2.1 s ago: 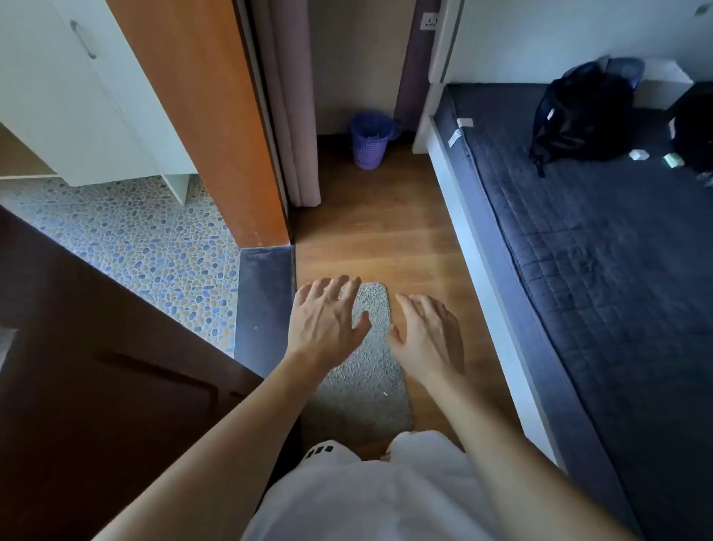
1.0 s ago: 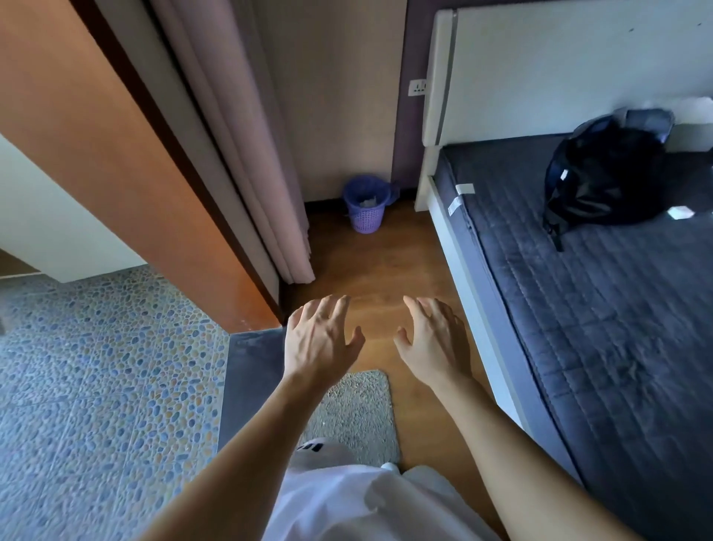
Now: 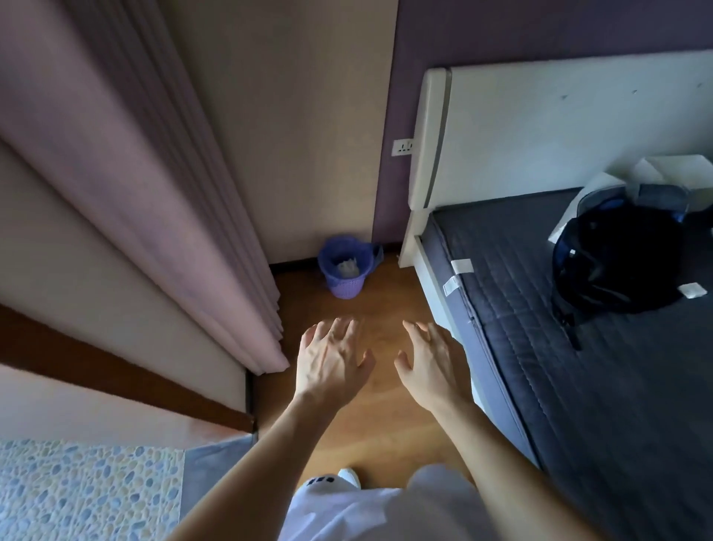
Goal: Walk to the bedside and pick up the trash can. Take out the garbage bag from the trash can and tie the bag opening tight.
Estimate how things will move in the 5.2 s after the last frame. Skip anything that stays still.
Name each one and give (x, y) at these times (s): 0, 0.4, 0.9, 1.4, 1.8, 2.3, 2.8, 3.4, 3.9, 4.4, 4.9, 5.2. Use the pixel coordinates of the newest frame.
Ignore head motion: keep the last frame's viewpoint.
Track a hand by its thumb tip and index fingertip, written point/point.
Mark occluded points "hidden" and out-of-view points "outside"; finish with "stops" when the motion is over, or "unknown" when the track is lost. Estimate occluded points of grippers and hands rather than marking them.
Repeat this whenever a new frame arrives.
left hand: (368, 354)/(358, 328) (371, 283)/(361, 267) (391, 198)/(378, 190) (358, 207)/(345, 195) (340, 213)/(328, 206) (341, 253)/(333, 259) (340, 266)/(327, 259) (344, 268)/(327, 259) (322, 276)/(313, 278) (316, 274)/(321, 277) (320, 254)/(323, 255) (322, 252)/(327, 254)
right hand: (400, 353)/(405, 326) (399, 290)/(403, 269) (422, 197)/(422, 183) (397, 197)/(394, 180) (382, 202)/(380, 185) (376, 253)/(375, 242) (380, 249)/(380, 241) (375, 244)/(377, 250) (362, 248)/(362, 250) (359, 252)/(360, 256) (361, 238)/(356, 239) (357, 239)/(355, 240)

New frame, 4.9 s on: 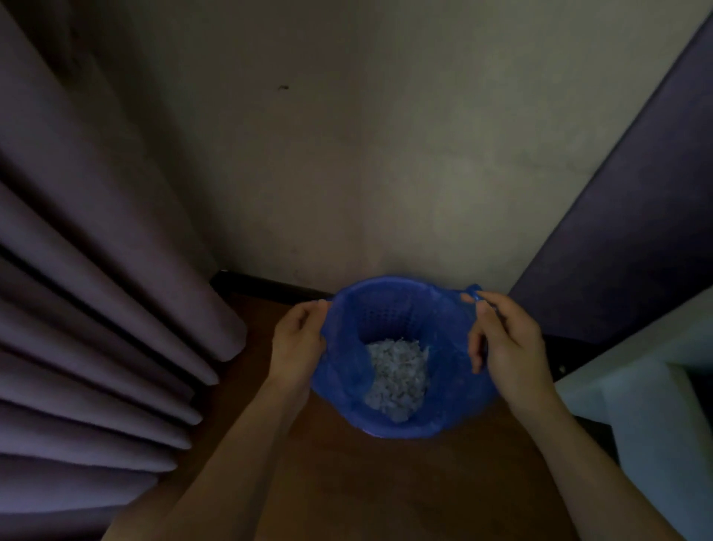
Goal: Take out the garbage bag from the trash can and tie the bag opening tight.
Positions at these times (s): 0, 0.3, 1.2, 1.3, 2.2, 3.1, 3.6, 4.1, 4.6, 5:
blue plastic garbage bag: (399, 359) (403, 366) (409, 353) (403, 360) (393, 362) (410, 366) (407, 372) (423, 368) (420, 382) (424, 394)
left hand: (326, 302)/(337, 309) (335, 296)/(345, 314) (357, 297)/(364, 298) (353, 301)/(359, 310) (375, 272)/(379, 277) (381, 301)/(387, 327) (378, 292)/(381, 318) (417, 341)/(434, 319) (388, 353)/(393, 337) (416, 365)/(429, 335)
right hand: (482, 302)/(463, 299) (469, 301)/(458, 303) (483, 316)/(477, 280) (481, 316)/(471, 280) (412, 318)/(447, 234) (442, 338)/(462, 285) (441, 329)/(431, 340) (435, 297)/(428, 315) (416, 357)/(418, 323) (418, 380)/(422, 313)

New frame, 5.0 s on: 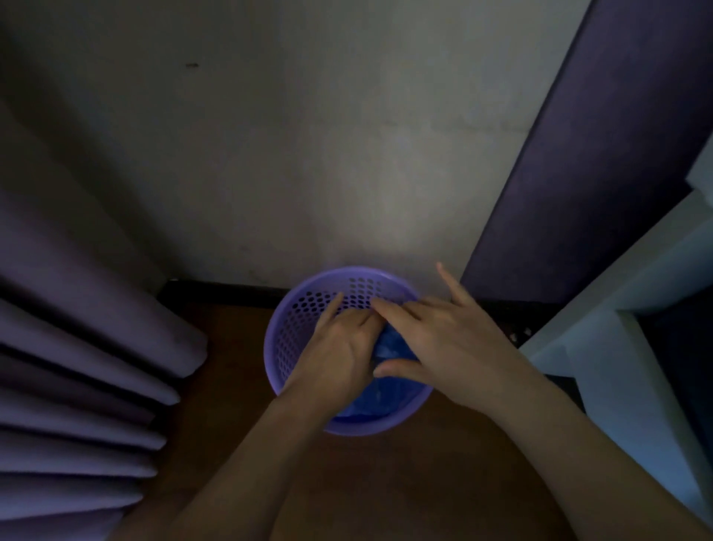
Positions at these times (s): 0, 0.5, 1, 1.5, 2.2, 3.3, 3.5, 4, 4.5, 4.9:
blue plastic garbage bag: (384, 379) (379, 371) (374, 364) (377, 371) (365, 387) (367, 368) (361, 372) (360, 375) (367, 369) (371, 362)
left hand: (377, 351)/(387, 318) (370, 343)/(365, 331) (380, 353)/(341, 312) (405, 353)/(389, 332) (372, 345)/(385, 330) (371, 325)/(372, 323) (363, 319)/(361, 330) (368, 319)/(379, 332) (373, 309)/(366, 330) (350, 303)/(356, 317)
right hand: (375, 366)/(375, 296) (384, 319)/(406, 323) (404, 295)/(421, 314) (393, 308)/(393, 326) (377, 342)/(380, 353) (380, 325)/(374, 340) (361, 348)/(379, 335) (369, 351)/(376, 321) (376, 326)/(399, 349) (404, 290)/(421, 315)

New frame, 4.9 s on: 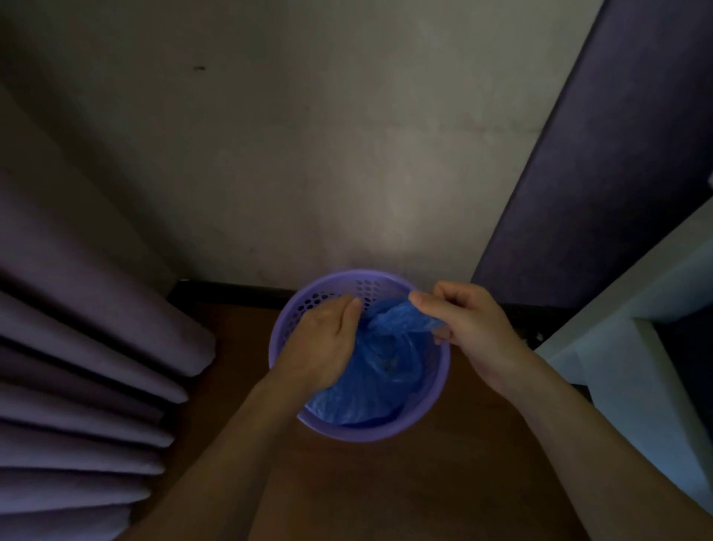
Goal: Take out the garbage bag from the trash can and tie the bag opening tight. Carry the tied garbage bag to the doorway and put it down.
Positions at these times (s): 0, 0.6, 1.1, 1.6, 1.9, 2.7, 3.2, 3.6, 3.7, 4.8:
blue plastic garbage bag: (374, 366) (367, 361) (364, 358) (362, 362) (362, 354) (362, 360) (354, 153) hidden hidden hidden
left hand: (355, 305)/(361, 320) (334, 302)/(334, 302) (322, 275)/(317, 279) (339, 305)/(318, 330) (276, 289)/(256, 308) (335, 265)/(339, 289) (299, 28)/(308, 45) unknown
right hand: (409, 293)/(426, 319) (449, 271)/(442, 273) (461, 259)/(470, 283) (462, 262)/(460, 276) (488, 273)/(501, 294) (413, 266)/(411, 278) (436, 34)/(427, 38) unknown

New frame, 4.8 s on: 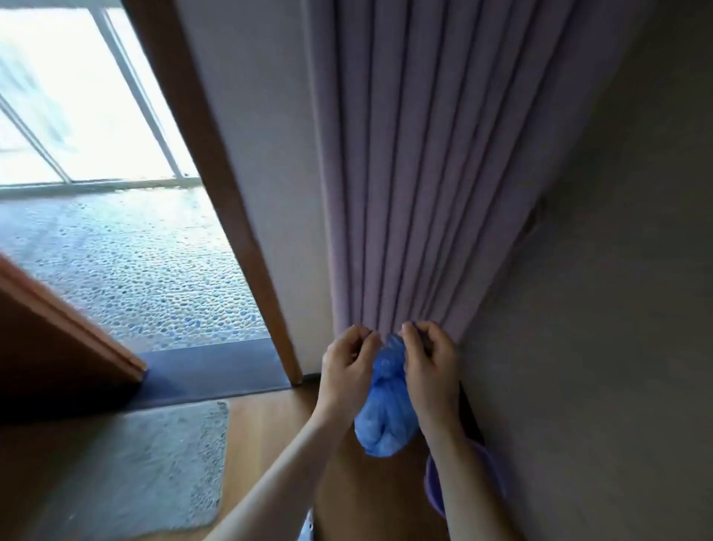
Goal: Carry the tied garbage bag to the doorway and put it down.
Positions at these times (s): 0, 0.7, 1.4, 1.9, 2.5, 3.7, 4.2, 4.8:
blue plastic garbage bag: (387, 404) outside outside outside outside hidden hidden hidden
left hand: (374, 337)/(374, 357) outside unknown
right hand: (406, 328)/(403, 343) outside outside outside outside unknown

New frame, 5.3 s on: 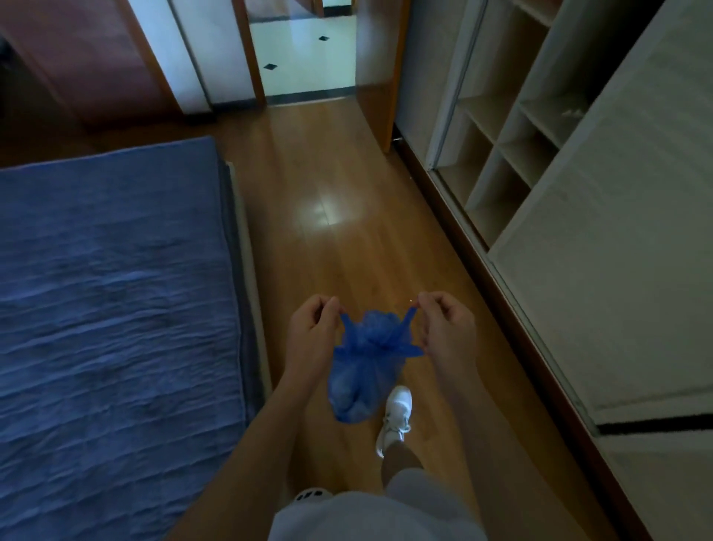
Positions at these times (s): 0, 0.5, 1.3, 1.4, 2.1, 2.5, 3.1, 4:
blue plastic garbage bag: (368, 366) (367, 225) (315, 135) (300, 116) (256, 70) (252, 20) (236, 15) outside
left hand: (334, 302)/(343, 320) (327, 193)/(336, 202) (278, 109)/(283, 119) (266, 99)/(271, 104) (226, 50)/(234, 55) (222, 11)/(230, 16) outside/(215, 0) outside
right hand: (422, 294)/(411, 309) (378, 170)/(378, 185) (313, 83)/(317, 100) (301, 68)/(302, 82) (261, 36)/(262, 44) outside outside outside

